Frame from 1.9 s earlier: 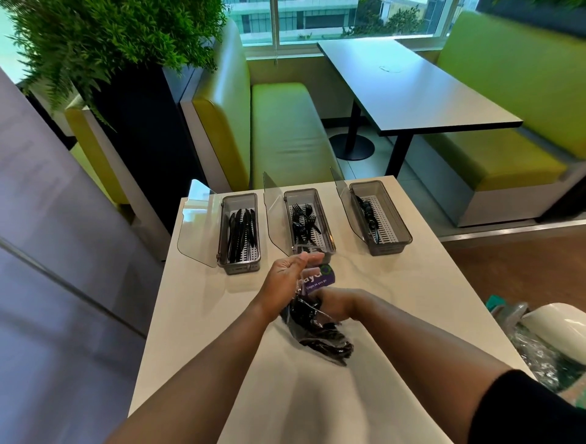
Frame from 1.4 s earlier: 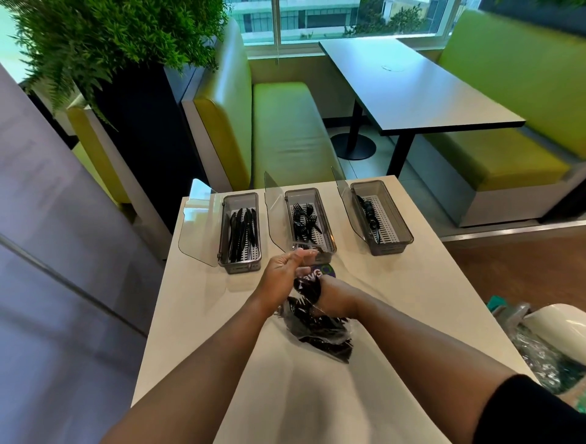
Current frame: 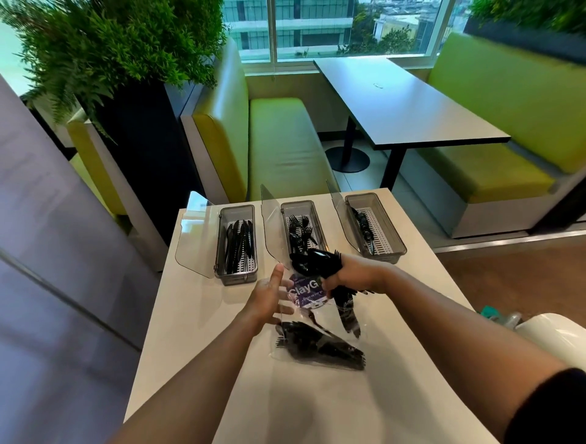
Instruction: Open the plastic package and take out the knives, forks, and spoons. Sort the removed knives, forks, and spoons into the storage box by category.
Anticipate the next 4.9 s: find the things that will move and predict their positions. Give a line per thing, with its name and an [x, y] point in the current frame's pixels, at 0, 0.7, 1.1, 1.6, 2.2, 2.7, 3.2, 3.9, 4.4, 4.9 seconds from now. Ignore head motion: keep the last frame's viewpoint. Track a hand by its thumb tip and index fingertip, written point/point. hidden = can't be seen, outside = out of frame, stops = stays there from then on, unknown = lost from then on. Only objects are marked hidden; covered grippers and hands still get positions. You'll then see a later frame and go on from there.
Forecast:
clear plastic cutlery bag with purple label: [317, 330] [327, 341] stops
bunch of mixed black plastic cutlery: [330, 275] [346, 252] [342, 241] [321, 254] [312, 265] [304, 263] [299, 258] [277, 260] [271, 262] [268, 266]
black plastic forks: hidden hidden hidden hidden hidden hidden [320, 245] [307, 258] [315, 227] [301, 234]
left hand: [280, 263]/[294, 288] [286, 273]/[294, 301] [290, 274]/[290, 291] [331, 288]/[324, 272] [320, 272]/[319, 287] [312, 274]/[309, 282] [307, 266]/[309, 277] [289, 264]/[297, 267] [285, 268]/[293, 277] [280, 268]/[291, 274]
right hand: [328, 288]/[326, 284] [328, 239]/[334, 247] [323, 224]/[330, 230] [308, 238]/[312, 249] [300, 253]/[290, 270] [317, 235]/[310, 235] [321, 240]/[313, 239] [314, 241]/[302, 248] [301, 219]/[300, 227] [296, 216]/[289, 231]

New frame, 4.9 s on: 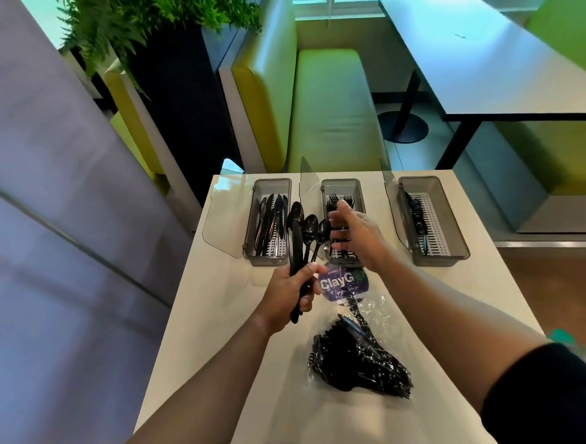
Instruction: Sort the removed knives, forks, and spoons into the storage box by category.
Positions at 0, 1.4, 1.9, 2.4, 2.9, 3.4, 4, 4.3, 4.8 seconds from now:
bunch of mixed black plastic cutlery: [300, 259] [325, 261] [335, 273] [347, 275] [367, 268] [366, 260] [370, 264] [367, 270] [369, 279]
small bunch of black plastic spoons: hidden [371, 249] [391, 240] [388, 245] [461, 201] [440, 230] [429, 224] stops
left hand: [314, 264]/[325, 272] [345, 262]/[356, 273] [349, 279]/[367, 292] [360, 277]/[383, 286] [369, 253]/[373, 281] [364, 246]/[372, 272] [368, 262]/[377, 269] [371, 264]/[379, 270] [379, 276]/[380, 286]
right hand: [339, 203]/[328, 219] [360, 222]/[359, 238] [385, 216]/[381, 223] [372, 229]/[375, 231] [447, 177]/[448, 188] [430, 229]/[432, 225] [457, 225]/[461, 219] [454, 227]/[450, 221] [364, 258]/[363, 268]

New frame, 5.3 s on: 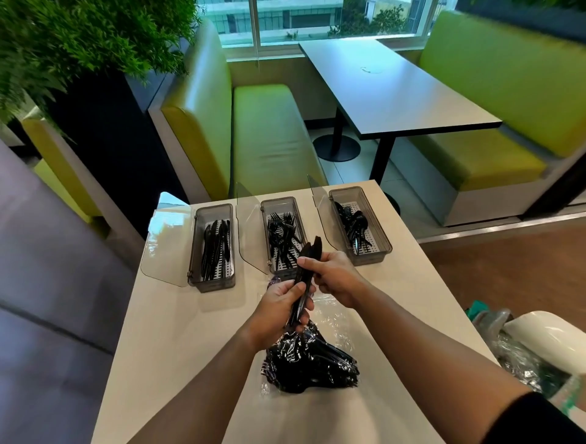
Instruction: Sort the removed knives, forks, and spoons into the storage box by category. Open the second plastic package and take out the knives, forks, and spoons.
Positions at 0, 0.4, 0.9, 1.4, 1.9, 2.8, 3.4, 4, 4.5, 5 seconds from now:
clear plastic cutlery bag with purple label: [310, 352] [310, 352] [310, 352] [310, 352] [310, 352] [310, 352] [307, 347] [303, 343] [299, 329] [301, 324]
bunch of mixed black plastic cutlery: [304, 280] [296, 280] [272, 272] [206, 247] [208, 249] stops
left hand: [305, 283]/[315, 292] [295, 283]/[308, 288] [279, 283]/[285, 287] [208, 251]/[216, 255] [211, 270]/[216, 270] [212, 274]/[210, 270] [254, 274]/[252, 300] [279, 279]/[283, 284] [278, 272]/[281, 273] [287, 262]/[290, 265]
right hand: [299, 261]/[304, 266] [295, 265]/[297, 270] [273, 261]/[276, 263] [276, 243]/[275, 245] [291, 263]/[288, 262] [308, 271]/[303, 267] [311, 292]/[299, 297] [314, 301]/[323, 299] [312, 301]/[306, 306] [314, 317]/[316, 316]

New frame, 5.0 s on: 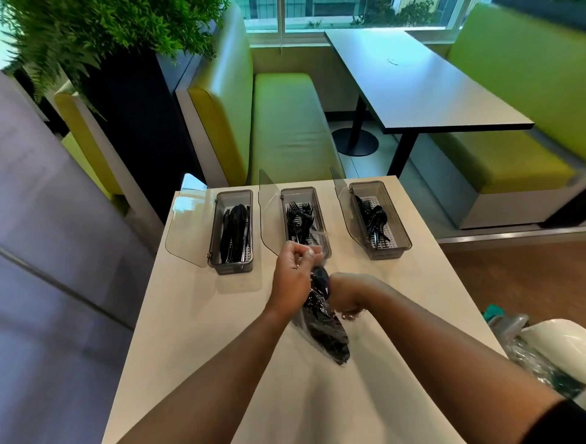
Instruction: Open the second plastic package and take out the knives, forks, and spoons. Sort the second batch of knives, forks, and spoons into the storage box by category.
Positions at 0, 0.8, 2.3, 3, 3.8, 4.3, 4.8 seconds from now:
clear plastic cutlery bag with purple label: [320, 311] [324, 316] [339, 359] stops
large bunch of mixed black plastic cutlery: hidden [322, 298] [354, 235] [323, 271] [303, 265] [295, 262] [287, 262]
left hand: [309, 250]/[313, 253] [323, 257]/[328, 256] [296, 324]/[301, 329] [337, 273]/[336, 269] [323, 266]/[322, 270] [313, 256]/[314, 265] [304, 251]/[312, 250]
right hand: [331, 306]/[333, 306] [321, 324]/[316, 314] [345, 213]/[343, 210] [317, 248]/[313, 245] [297, 238]/[296, 246] [307, 242]/[303, 249] [312, 239]/[305, 245]

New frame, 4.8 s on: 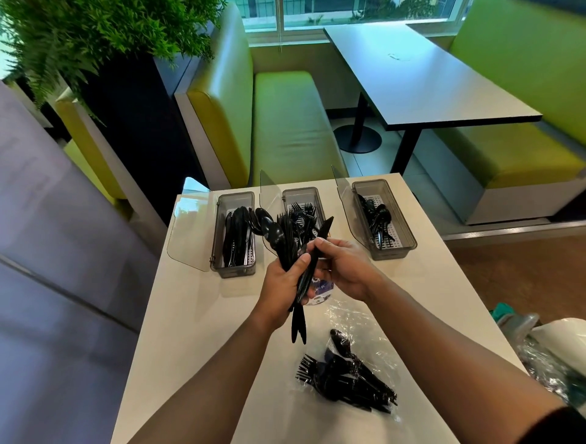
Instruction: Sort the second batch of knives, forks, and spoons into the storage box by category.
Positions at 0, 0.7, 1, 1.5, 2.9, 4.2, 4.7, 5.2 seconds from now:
large bunch of mixed black plastic cutlery: [289, 265] [260, 274] [231, 280] [193, 290] [246, 278] [271, 274] [267, 276] [263, 283]
small bunch of black plastic knives: [315, 253] [300, 260] [287, 238] [239, 212] [228, 233] hidden hidden hidden
black plastic fork: hidden hidden hidden hidden [267, 243] [299, 263] [324, 250] [320, 230]
left hand: [307, 254]/[315, 253] [284, 267]/[283, 274] [257, 276]/[255, 285] [217, 281]/[211, 294] [265, 273]/[276, 284] [288, 267]/[296, 275] [283, 272]/[293, 284] [279, 279]/[288, 290]
right hand: [315, 241]/[307, 248] [279, 254]/[287, 263] [269, 233]/[272, 243] [234, 200]/[228, 212] [268, 222]/[258, 234] [288, 237]/[278, 252] [305, 219]/[299, 231] [308, 224]/[310, 215]

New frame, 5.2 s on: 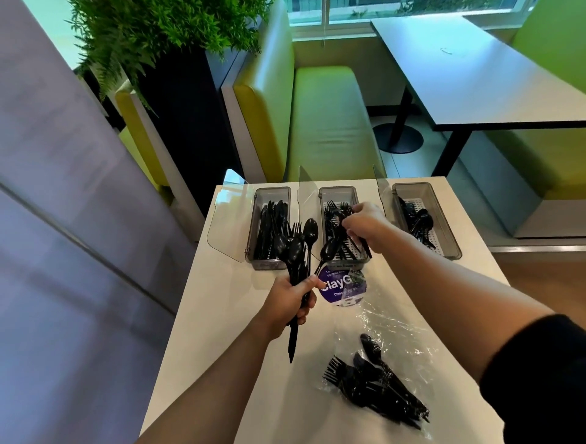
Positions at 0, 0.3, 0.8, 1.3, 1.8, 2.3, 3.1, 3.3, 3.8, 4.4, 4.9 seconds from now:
large bunch of mixed black plastic cutlery: [298, 279] [298, 277] [310, 268] [341, 269] [344, 268] [342, 268] [312, 277] [309, 274] [306, 271] [308, 270] [317, 270]
black plastic fork: [357, 231] [343, 229] hidden hidden hidden hidden hidden hidden hidden hidden hidden
few black plastic spoons: hidden hidden [324, 236] [383, 222] [436, 231] [433, 230] [428, 230] stops
black plastic forks: hidden hidden hidden hidden hidden hidden [339, 238] [337, 238] [354, 201] [341, 227] hidden
left hand: [313, 277]/[322, 289] [313, 274]/[321, 287] [329, 262]/[337, 274] [362, 266]/[370, 276] [364, 263]/[367, 277] [362, 268]/[363, 282] [332, 269]/[342, 277] [328, 265]/[337, 273] [323, 260]/[328, 273] [312, 249]/[322, 264] [328, 252]/[334, 264]
right hand: [346, 224]/[348, 215] [355, 231]/[352, 210] [324, 233]/[319, 250] [378, 211]/[369, 216] [423, 222]/[421, 226] [377, 195]/[372, 198] [340, 217]/[327, 222] [333, 222]/[322, 225] [347, 186]/[344, 197] [337, 213]/[338, 213] [325, 232]/[321, 236]

